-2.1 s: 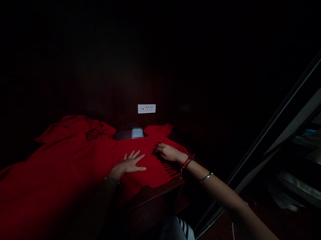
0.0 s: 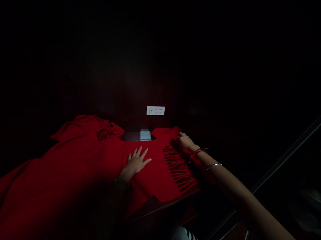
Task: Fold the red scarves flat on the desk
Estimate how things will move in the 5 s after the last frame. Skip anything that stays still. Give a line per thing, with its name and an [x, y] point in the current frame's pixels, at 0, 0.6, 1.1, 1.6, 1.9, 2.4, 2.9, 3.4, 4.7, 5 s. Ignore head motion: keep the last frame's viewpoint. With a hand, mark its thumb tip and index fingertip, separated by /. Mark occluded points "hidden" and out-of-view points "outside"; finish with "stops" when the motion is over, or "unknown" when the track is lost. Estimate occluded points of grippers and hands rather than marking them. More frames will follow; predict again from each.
red fringed scarf: [150, 170] [150, 169] [149, 170] [147, 170] [148, 169] [143, 166] [140, 166] [140, 176] [144, 175] [146, 159]
right hand: [177, 141]/[177, 142] [172, 143]/[172, 144] [159, 146]/[157, 143] [154, 141]/[153, 141] [156, 137]/[155, 136] [160, 133]/[159, 132] [168, 130]/[169, 130] [180, 157]/[180, 159] [180, 154]/[179, 153] [189, 140]/[187, 138]

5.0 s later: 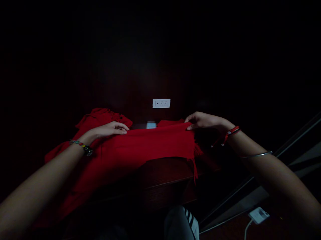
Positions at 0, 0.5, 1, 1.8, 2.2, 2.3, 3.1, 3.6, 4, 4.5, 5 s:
red fringed scarf: [148, 145] [148, 144] [150, 147] [146, 151] [149, 152] stops
left hand: [126, 133]/[129, 133] [127, 134]/[126, 133] [126, 142]/[124, 139] [128, 143]/[131, 139] [138, 163]/[141, 156] [136, 163]/[139, 157] [132, 156]/[136, 157] [133, 164]/[137, 163] [136, 166]/[140, 159] [136, 163]/[137, 164] [139, 168]/[141, 164]
right hand: [187, 130]/[186, 129] [192, 125]/[191, 121] [196, 124]/[195, 123] [177, 135]/[174, 134] [177, 152]/[173, 151] [181, 157]/[177, 156] [180, 159]/[177, 154] [184, 154]/[180, 153] stops

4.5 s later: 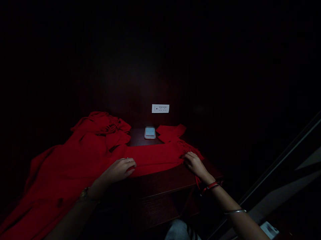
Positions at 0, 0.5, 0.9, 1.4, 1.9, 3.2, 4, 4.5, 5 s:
red fringed scarf: [148, 160] [149, 159] [149, 158] [149, 154] [149, 156] [149, 158] [149, 155] [149, 154] [147, 143]
left hand: [134, 169]/[135, 170] [136, 175]/[138, 170] [127, 171]/[140, 166] [134, 163]/[136, 164] [131, 167]/[139, 168] [133, 168]/[139, 170] [133, 160]/[143, 157] [134, 159]/[136, 155] [128, 139]/[129, 141]
right hand: [186, 160]/[182, 159] [184, 160]/[181, 159] [184, 159]/[181, 158] [185, 159]/[183, 159] [184, 162]/[180, 159] [176, 163]/[172, 162] [178, 152]/[176, 153] [181, 148]/[179, 151] [184, 133]/[181, 135]

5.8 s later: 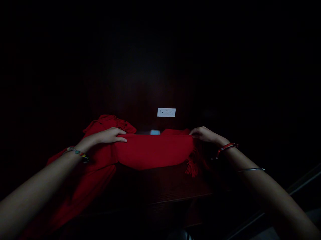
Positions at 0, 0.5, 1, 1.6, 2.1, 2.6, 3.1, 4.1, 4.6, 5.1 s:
red fringed scarf: [149, 151] [146, 129] [150, 141] [151, 160] [157, 167] stops
left hand: [127, 141]/[125, 142] [125, 122]/[122, 121] [127, 128]/[124, 128] [127, 165]/[130, 167] [152, 157]/[152, 153] [152, 163]/[150, 155] stops
right hand: [193, 136]/[188, 137] [191, 120]/[187, 120] [197, 124]/[192, 125] [203, 160]/[196, 158] [174, 160]/[169, 156] [161, 161]/[162, 153] [180, 155]/[181, 148] [174, 163]/[173, 154] [171, 169]/[169, 159] unknown

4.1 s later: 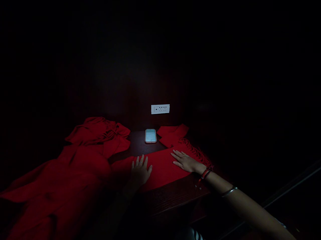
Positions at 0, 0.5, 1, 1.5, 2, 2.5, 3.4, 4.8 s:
right hand: [173, 163]/[171, 154] [172, 170]/[168, 159] unknown

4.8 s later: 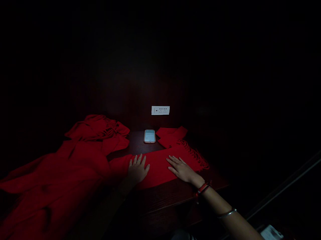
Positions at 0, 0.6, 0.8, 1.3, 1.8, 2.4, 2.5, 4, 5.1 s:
red fringed scarf: [154, 169] [154, 169] [154, 168] [152, 168] [153, 170] [153, 170] [153, 169] [152, 166] [153, 158]
right hand: [169, 168]/[167, 159] [165, 165]/[163, 157] [174, 160]/[174, 152] [176, 157]/[175, 150] [160, 165]/[158, 156] [160, 170]/[157, 161] [164, 173]/[160, 164] [172, 156]/[170, 147] [176, 141]/[173, 138]

